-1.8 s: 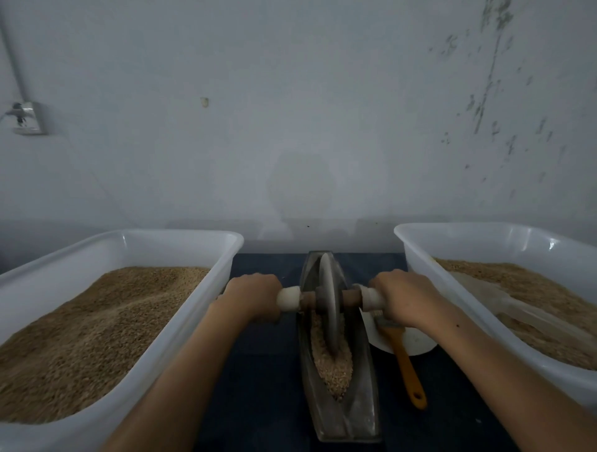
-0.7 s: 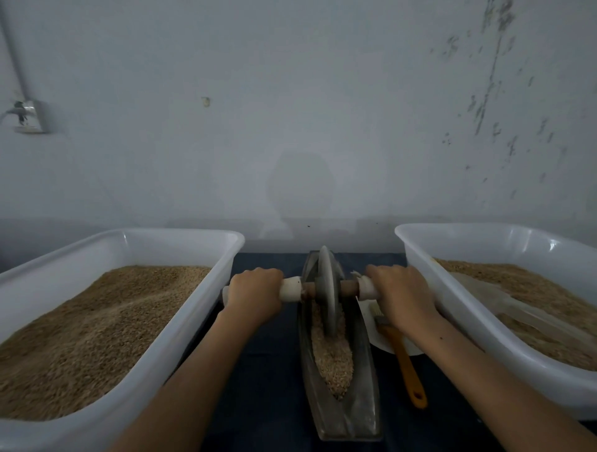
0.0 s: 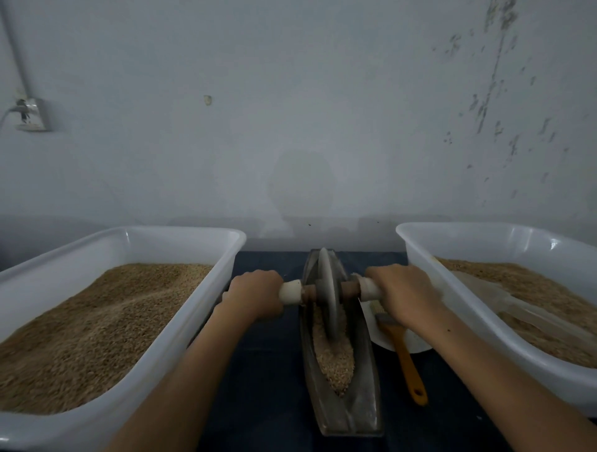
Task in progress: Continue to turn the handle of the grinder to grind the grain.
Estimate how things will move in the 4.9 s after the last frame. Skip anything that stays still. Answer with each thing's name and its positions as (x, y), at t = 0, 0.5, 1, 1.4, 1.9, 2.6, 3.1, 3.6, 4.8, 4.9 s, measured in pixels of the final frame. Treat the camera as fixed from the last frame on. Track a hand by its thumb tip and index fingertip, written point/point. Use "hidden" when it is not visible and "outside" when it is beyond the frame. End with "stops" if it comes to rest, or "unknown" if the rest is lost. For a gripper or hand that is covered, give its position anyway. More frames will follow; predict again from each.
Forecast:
metal grinding wheel with white handles: (328, 291) (333, 303) (334, 287) (336, 303) (325, 288) (332, 290) (333, 304) (330, 288) (334, 304) (334, 305)
left hand: (278, 308)/(277, 292) (274, 328)/(275, 315) (280, 285)/(282, 274) (277, 319)/(278, 298) (279, 298)/(281, 285) (279, 295)/(280, 281) (275, 327)/(276, 306) (280, 290)/(281, 278) (278, 324)/(280, 303) (276, 327)/(280, 307)
right hand: (376, 298)/(369, 286) (384, 312)/(374, 301) (378, 299)/(373, 290) (393, 325)/(382, 310) (378, 289)/(370, 281) (380, 303)/(372, 289) (388, 315)/(378, 305) (376, 291)/(371, 285) (387, 315)/(377, 304) (392, 318)/(380, 308)

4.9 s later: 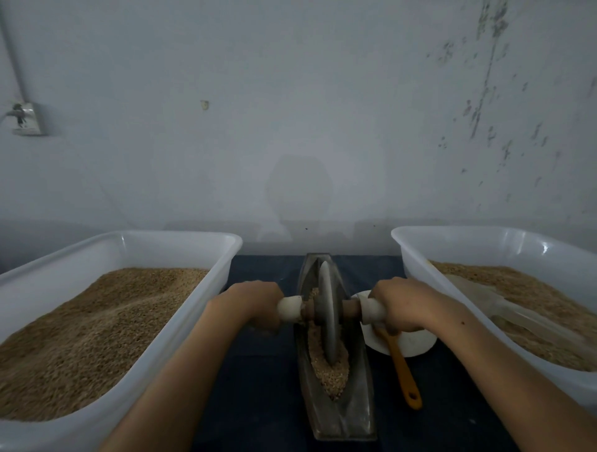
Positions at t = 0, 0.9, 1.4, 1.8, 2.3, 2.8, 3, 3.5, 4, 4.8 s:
metal grinding wheel with white handles: (329, 309) (330, 308) (326, 292) (329, 306) (324, 294) (326, 296) (323, 292) (327, 308) (326, 294) (332, 281)
left hand: (272, 332)/(276, 311) (275, 329)/(278, 305) (277, 295)/(279, 283) (276, 326)/(276, 302) (277, 301)/(278, 286) (278, 305)/(279, 290) (278, 295)/(280, 284) (277, 329)/(278, 305) (280, 296)/(281, 283) (293, 297)/(291, 291)
right hand: (387, 322)/(375, 311) (384, 319)/(374, 311) (370, 299)/(366, 290) (382, 318)/(372, 309) (373, 302)/(365, 289) (375, 302)/(368, 294) (370, 291)/(362, 282) (381, 314)/(372, 305) (367, 297)/(365, 289) (393, 272)/(378, 264)

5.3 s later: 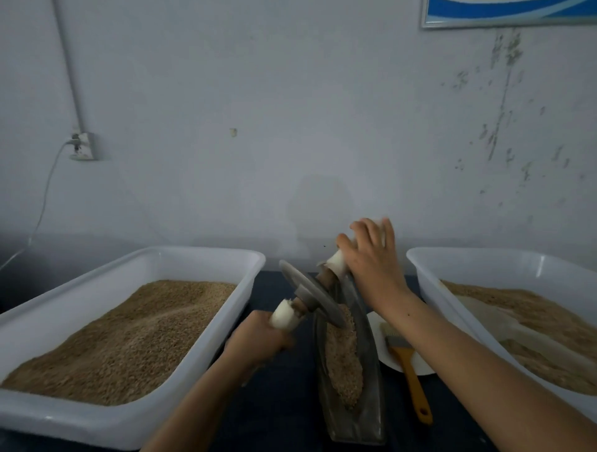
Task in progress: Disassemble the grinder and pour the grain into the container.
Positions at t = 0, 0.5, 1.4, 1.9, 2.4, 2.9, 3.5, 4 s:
metal grinding wheel with white handles: (312, 294) (283, 293) (279, 292) (278, 298) (275, 297) (268, 304) stops
boat-shaped metal grinder trough: (347, 354) (347, 354) (347, 354) (347, 354) (347, 354) (348, 354) (371, 304) (292, 259)
left hand: (288, 342)/(285, 332) (289, 343)/(282, 341) (289, 328)/(289, 330) (285, 329)/(272, 319) (320, 328)/(303, 313) (329, 342)/(334, 342) (360, 293)/(363, 299) (285, 261)/(303, 254)
right hand: (362, 266)/(345, 240) (297, 251)/(287, 244) (282, 270)/(281, 268) (302, 267)/(272, 251) (350, 284)/(359, 265) (347, 297)/(351, 307) (367, 261)/(369, 264) (305, 221)/(305, 223)

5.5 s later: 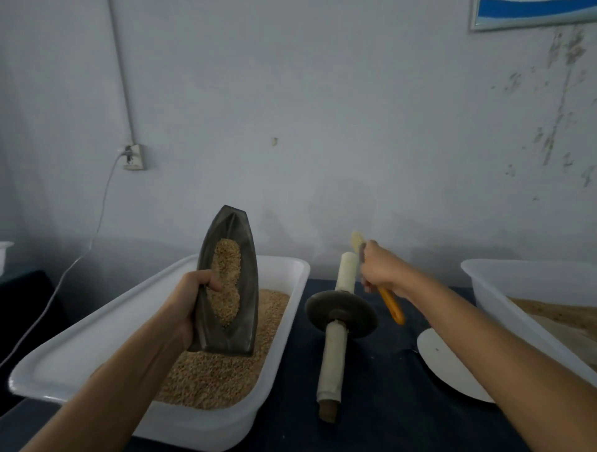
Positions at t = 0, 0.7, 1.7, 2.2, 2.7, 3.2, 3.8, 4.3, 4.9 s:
boat-shaped metal grinder trough: (227, 283) (203, 293) (215, 298) (215, 296) (210, 294) (212, 295) (205, 290) (209, 285) (205, 282)
orange-handled brush: (380, 281) (262, 235) (243, 244) (241, 234) (235, 241) (240, 251) (246, 261) (248, 246) (242, 253)
left hand: (224, 291)/(235, 285) (208, 285)/(212, 284) (214, 276)/(214, 268) (218, 278)/(212, 265) (211, 279)/(205, 264) (215, 280)/(203, 260) (208, 273)/(192, 255) (210, 270)/(196, 249) (207, 264)/(188, 244)
right hand: (363, 268)/(363, 246) (269, 223)/(260, 244) (242, 243)/(228, 252) (239, 238)/(243, 237) (237, 241)/(233, 248) (244, 249)/(237, 260) (259, 253)/(252, 262) (262, 236)/(253, 248) (247, 248)/(239, 260)

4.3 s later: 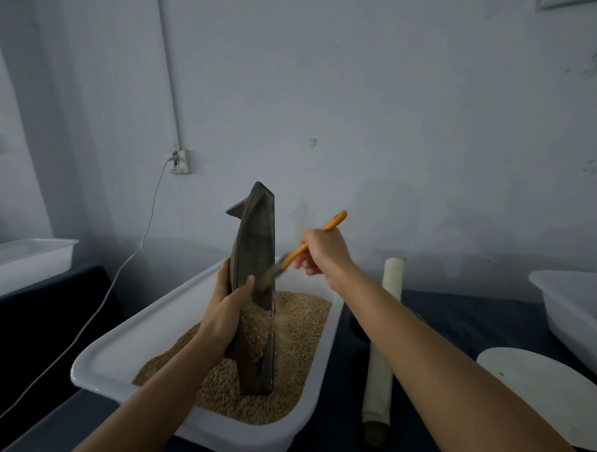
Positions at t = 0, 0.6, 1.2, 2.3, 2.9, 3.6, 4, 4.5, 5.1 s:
boat-shaped metal grinder trough: (253, 289) (249, 285) (246, 280) (244, 272) (239, 269) (232, 269) (236, 271) (233, 269) (230, 268)
orange-handled brush: (298, 252) (291, 259) (281, 274) (293, 298) (291, 297) (295, 311) (297, 280) (308, 312) (313, 305)
left hand: (253, 274)/(240, 251) (251, 267)/(232, 247) (244, 270)/(227, 248) (245, 268)/(217, 241) (248, 267)/(212, 239) (239, 267)/(204, 242) (244, 266)/(207, 241) (236, 265)/(203, 241) (231, 264)/(198, 242)
right hand: (305, 239)/(296, 252) (290, 252)/(282, 265) (274, 269)/(269, 280) (296, 284)/(295, 293) (289, 281)/(289, 295) (294, 290)/(297, 304) (301, 271)/(295, 282) (310, 295)/(313, 303) (310, 289)/(314, 302)

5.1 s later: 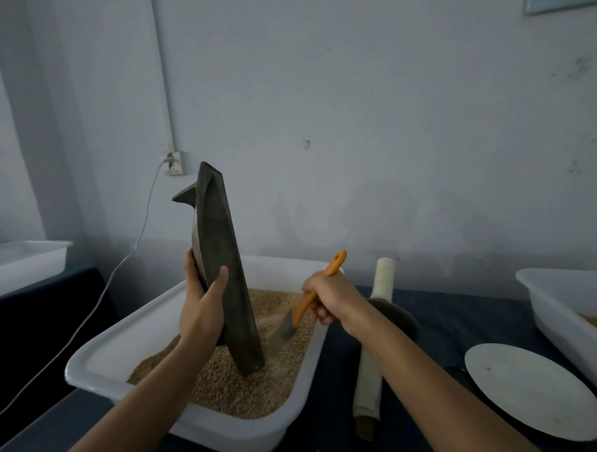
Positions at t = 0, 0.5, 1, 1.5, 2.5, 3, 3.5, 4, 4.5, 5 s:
boat-shaped metal grinder trough: (223, 268) (242, 274) (240, 272) (234, 273) (282, 258) (446, 311) (510, 423) (467, 429) (466, 426) (465, 423)
orange-handled brush: (305, 304) (274, 243) (295, 301) (301, 283) (327, 230) (515, 270) (576, 386) (524, 391) (530, 363) (525, 366)
left hand: (224, 264)/(192, 243) (239, 267)/(222, 240) (241, 266)/(214, 240) (237, 266)/(208, 240) (278, 244)/(293, 259) (457, 297)/(469, 311) (524, 405)/(527, 414) (469, 413)/(474, 416) (460, 404)/(443, 384) (422, 376)/(405, 336)
right hand: (302, 288)/(305, 300) (270, 233)/(267, 243) (294, 288)/(296, 299) (300, 269)/(303, 282) (332, 217)/(315, 225) (491, 258)/(473, 238) (544, 367)/(528, 340) (497, 375)/(480, 355) (526, 334)/(492, 355) (510, 360)/(489, 331)

